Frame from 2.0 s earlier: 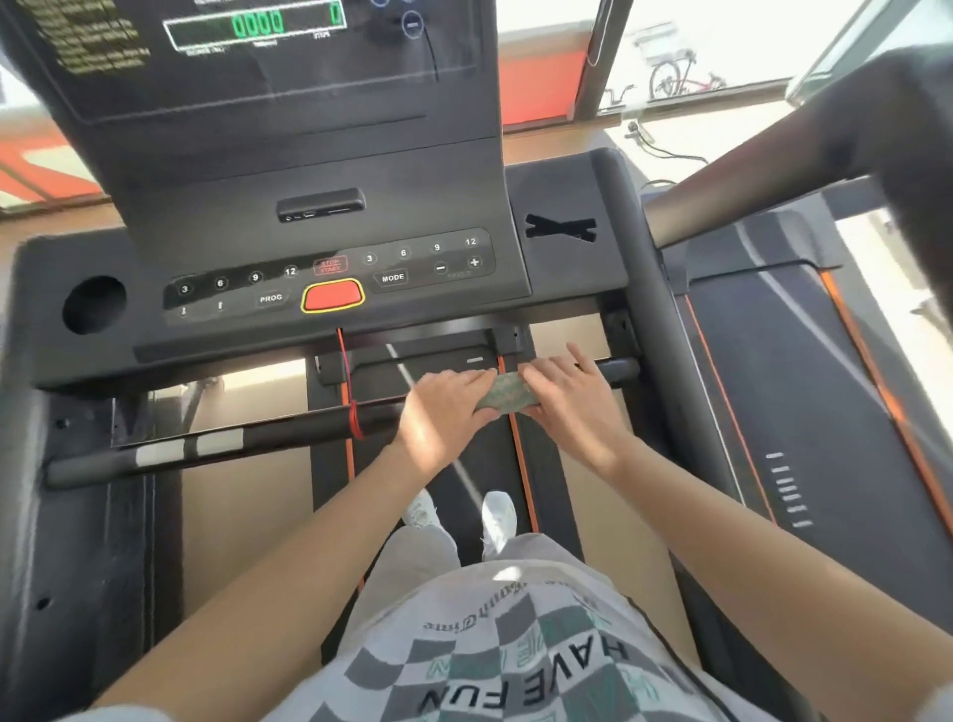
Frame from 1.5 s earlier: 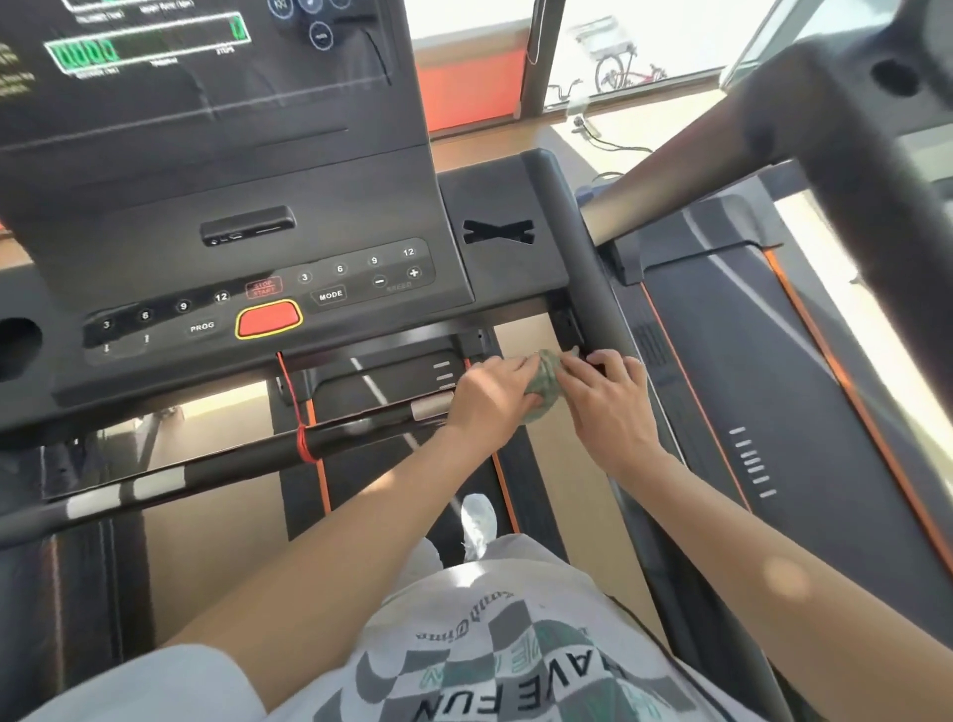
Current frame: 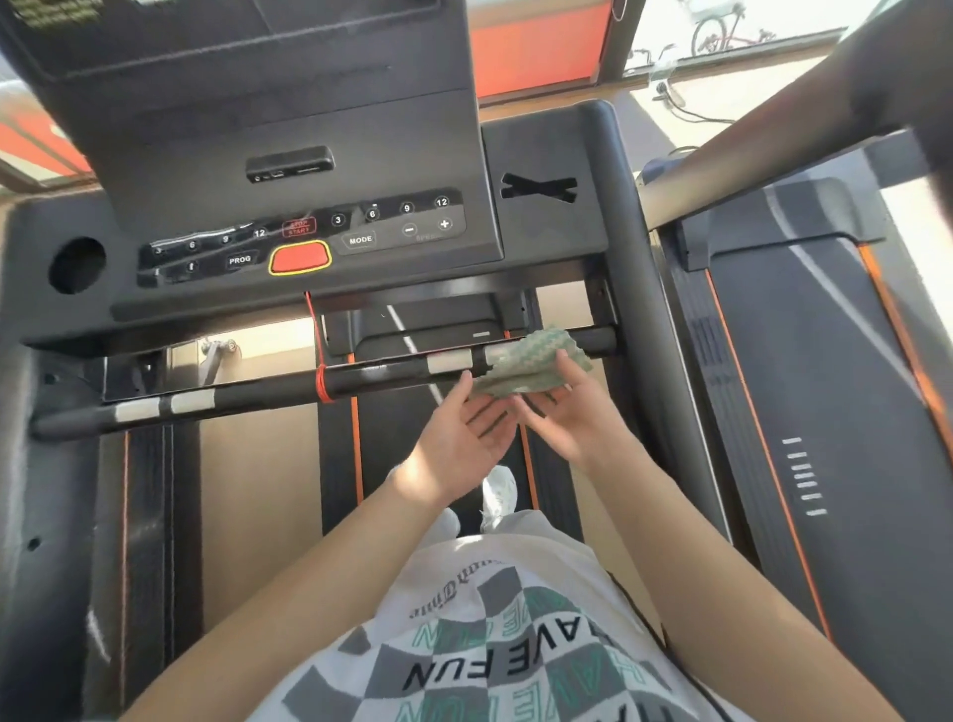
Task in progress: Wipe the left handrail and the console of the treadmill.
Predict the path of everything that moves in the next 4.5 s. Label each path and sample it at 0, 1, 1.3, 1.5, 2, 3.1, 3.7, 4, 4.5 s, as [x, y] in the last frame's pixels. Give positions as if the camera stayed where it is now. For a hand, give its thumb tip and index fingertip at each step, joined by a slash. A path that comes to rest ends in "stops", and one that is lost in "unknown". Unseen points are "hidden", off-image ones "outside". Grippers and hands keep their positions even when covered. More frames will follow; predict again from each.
green cleaning cloth: [530, 362] [359, 386] [289, 401] [273, 387] [255, 402] [81, 425] [177, 404] [256, 392] [225, 397]
left hand: [476, 374]/[505, 392] [325, 407]/[331, 402] [258, 418]/[239, 403] [271, 415]/[257, 384] [240, 399]/[235, 378] [62, 445]/[60, 434] [161, 421]/[161, 431] [256, 412]/[267, 412] [209, 417]/[223, 402]
right hand: [556, 353]/[535, 355] [373, 372]/[356, 381] [304, 389]/[300, 397] [285, 387]/[289, 367] [268, 400]/[252, 376] [95, 426]/[72, 411] [206, 410]/[193, 388] [262, 379]/[276, 378] [231, 398]/[225, 390]

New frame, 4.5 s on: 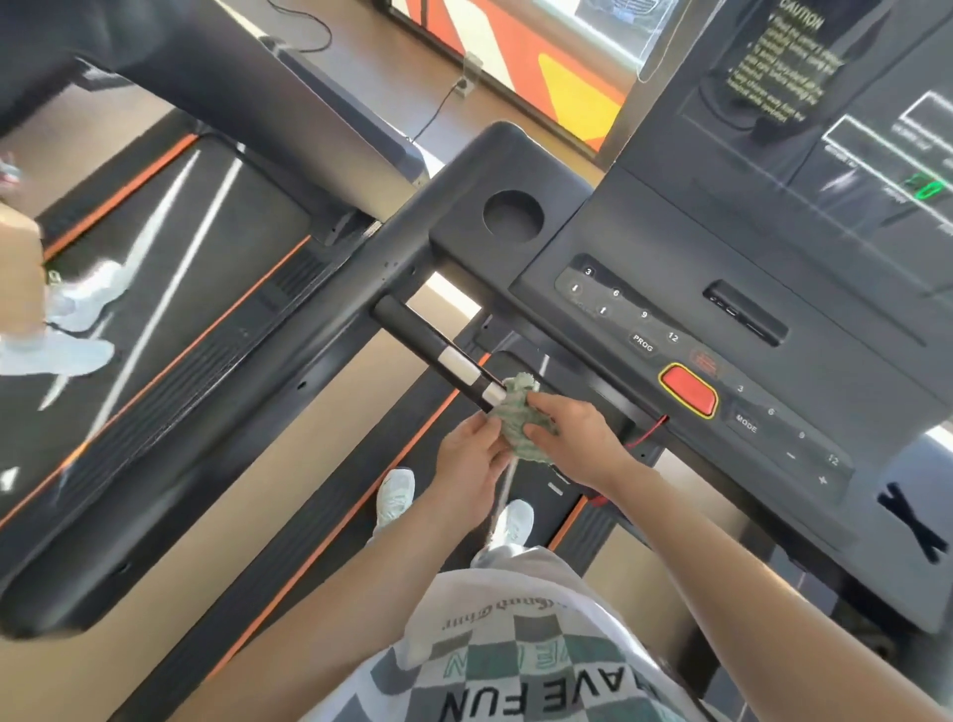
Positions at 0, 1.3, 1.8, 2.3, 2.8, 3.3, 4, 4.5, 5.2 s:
green cleaning cloth: [521, 418] [502, 407] [561, 457] [446, 455] [267, 328] [288, 334] [360, 276] [456, 194] [518, 207]
left hand: [498, 422]/[509, 413] [499, 420]/[507, 415] [566, 495]/[573, 491] [401, 429]/[401, 437] [210, 296]/[218, 309] [236, 371]/[227, 375] [338, 336]/[312, 286] [440, 230]/[427, 179] [500, 241]/[502, 234]
right hand: [531, 429]/[524, 412] [530, 424]/[517, 396] [605, 484]/[603, 483] [478, 464]/[468, 440] [334, 274]/[325, 274] [321, 403]/[320, 395] [339, 316]/[333, 275] [451, 204]/[462, 162] [531, 226]/[542, 225]

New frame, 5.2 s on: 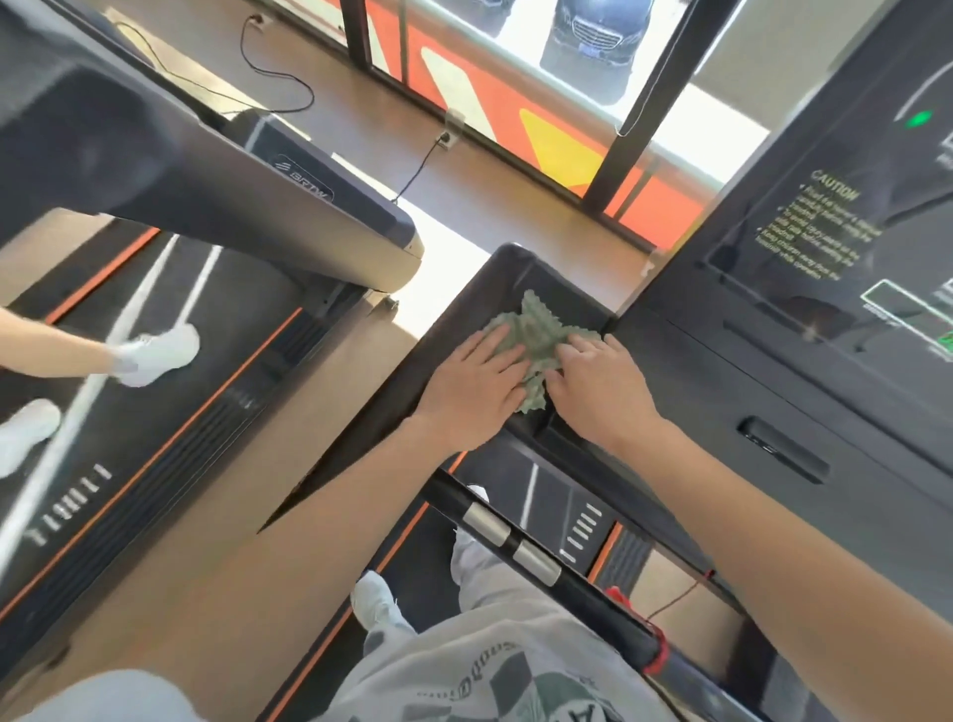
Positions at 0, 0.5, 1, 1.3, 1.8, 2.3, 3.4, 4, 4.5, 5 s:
green cleaning cloth: [536, 344] [528, 340] [534, 300] [506, 309] [487, 342] [529, 376] [543, 353] [525, 346] [541, 352] [359, 421]
left hand: [520, 384]/[519, 366] [519, 372]/[510, 326] [528, 319]/[520, 263] [452, 359]/[431, 310] [435, 382]/[409, 344] [427, 381]/[407, 343] [429, 383]/[410, 346] [428, 384]/[409, 344] [421, 388]/[404, 348] [301, 556]/[265, 530]
right hand: [553, 369]/[561, 359] [536, 371]/[549, 337] [534, 321]/[558, 284] [506, 311]/[508, 262] [460, 382]/[456, 328] [507, 421]/[525, 371] [506, 409]/[522, 365] [483, 401]/[501, 347] [506, 428]/[511, 373] [371, 497]/[325, 457]

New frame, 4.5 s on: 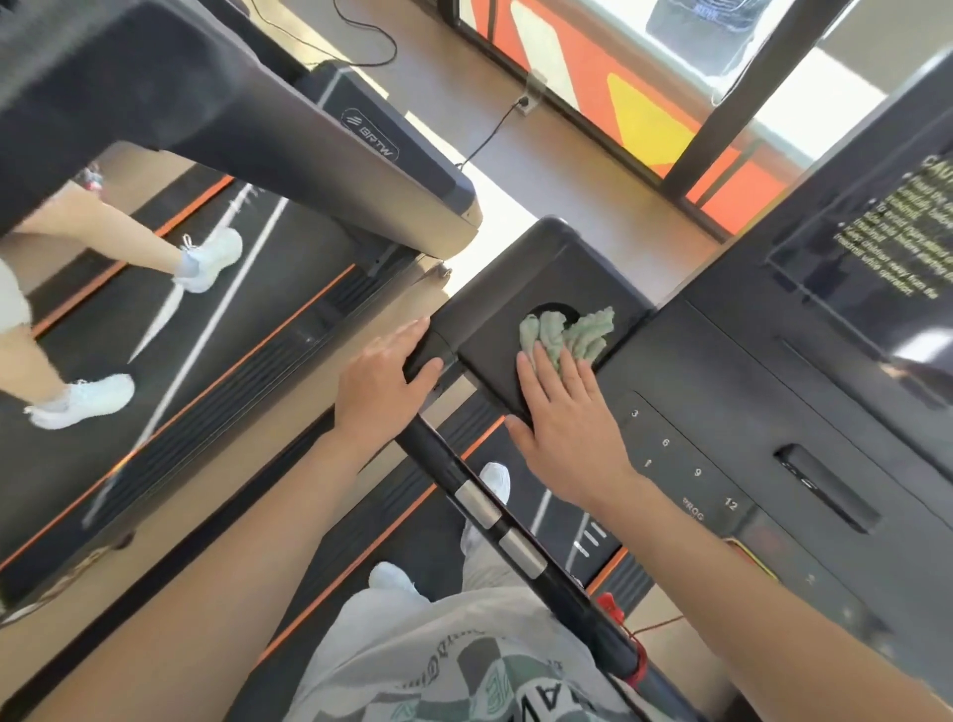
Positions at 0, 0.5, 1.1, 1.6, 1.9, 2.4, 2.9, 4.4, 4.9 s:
green cleaning cloth: [563, 338] [366, 381] [352, 406] [335, 428] [267, 501] [151, 610] [157, 610] [133, 637] [276, 505]
left hand: [434, 358]/[424, 315] [297, 500]/[269, 469] [326, 441]/[324, 413] [335, 456]/[304, 439] [272, 539]/[230, 508] [150, 645]/[99, 634] [158, 641]/[114, 610] [94, 675]/[85, 629] [263, 546]/[238, 503]
right hand: [512, 411]/[529, 356] [368, 457]/[330, 411] [368, 415]/[368, 400] [350, 460]/[343, 413] [297, 524]/[265, 474] [230, 596]/[165, 565] [197, 612]/[164, 575] [192, 623]/[135, 584] [332, 513]/[299, 499]

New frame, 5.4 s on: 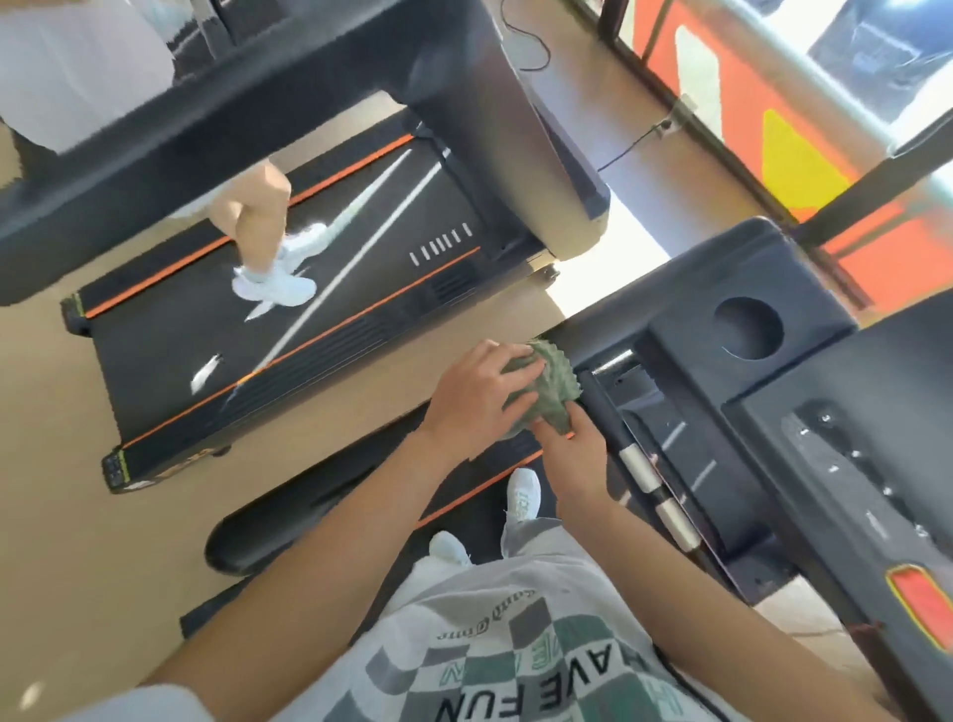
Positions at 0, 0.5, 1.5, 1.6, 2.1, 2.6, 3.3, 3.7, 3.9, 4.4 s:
green cleaning cloth: [545, 384] [530, 384] [506, 405] [520, 393] [501, 401] [372, 487] [244, 585] [251, 577] [255, 573] [257, 569]
left hand: [530, 392]/[534, 362] [518, 389]/[534, 360] [485, 425]/[500, 389] [500, 417]/[518, 382] [475, 436]/[494, 410] [353, 507]/[356, 494] [217, 598]/[218, 600] unknown
right hand: [537, 417]/[537, 399] [535, 408]/[544, 382] [525, 419]/[531, 410] [538, 412]/[544, 407] [512, 417]/[520, 406] [389, 495]/[397, 481] [258, 588]/[255, 584] unknown

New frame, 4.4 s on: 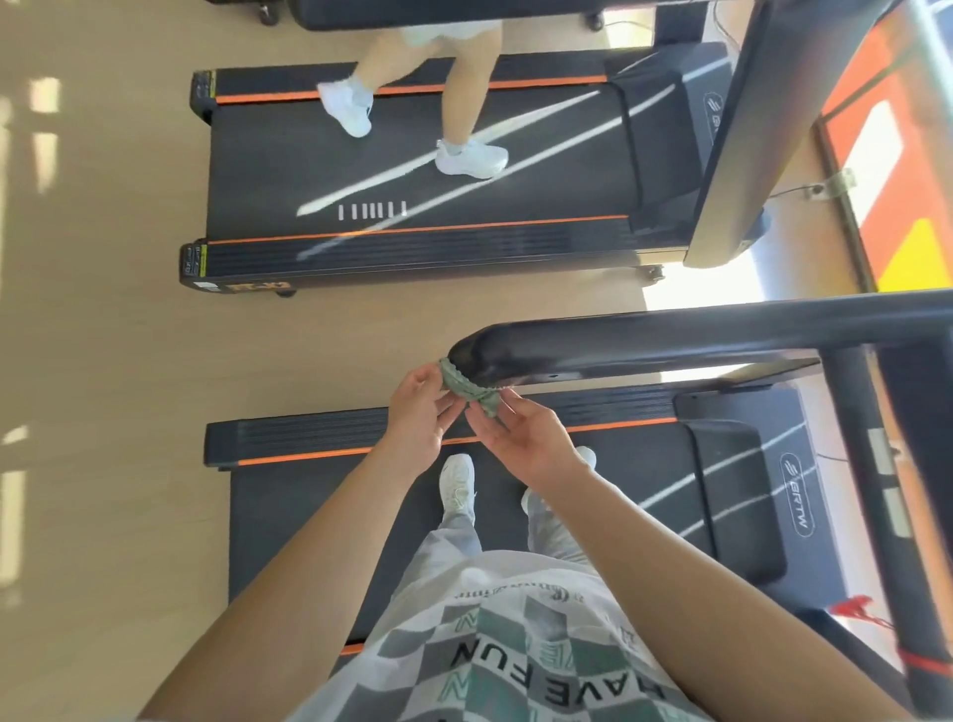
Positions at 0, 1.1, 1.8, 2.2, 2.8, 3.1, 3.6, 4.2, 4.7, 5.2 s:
green cleaning cloth: [471, 387] [507, 392] [576, 387] [540, 396] [700, 375] [756, 372] [685, 382] [701, 379] [765, 346] [801, 300]
left hand: [441, 373]/[450, 372] [487, 357]/[479, 327] [508, 352]/[493, 322] [511, 352]/[499, 324] [667, 353]/[664, 310] [667, 352]/[664, 309] [665, 351]/[660, 310] [668, 352]/[662, 308] [674, 352]/[665, 310] [733, 312]/[731, 292]
right hand: [491, 398]/[484, 388] [534, 382]/[501, 378] [634, 388]/[577, 379] [604, 384]/[540, 389] [756, 388]/[707, 376] [800, 378]/[766, 364] [737, 383]/[687, 375] [720, 380]/[696, 370] [724, 384]/[743, 342] [799, 333]/[798, 294]

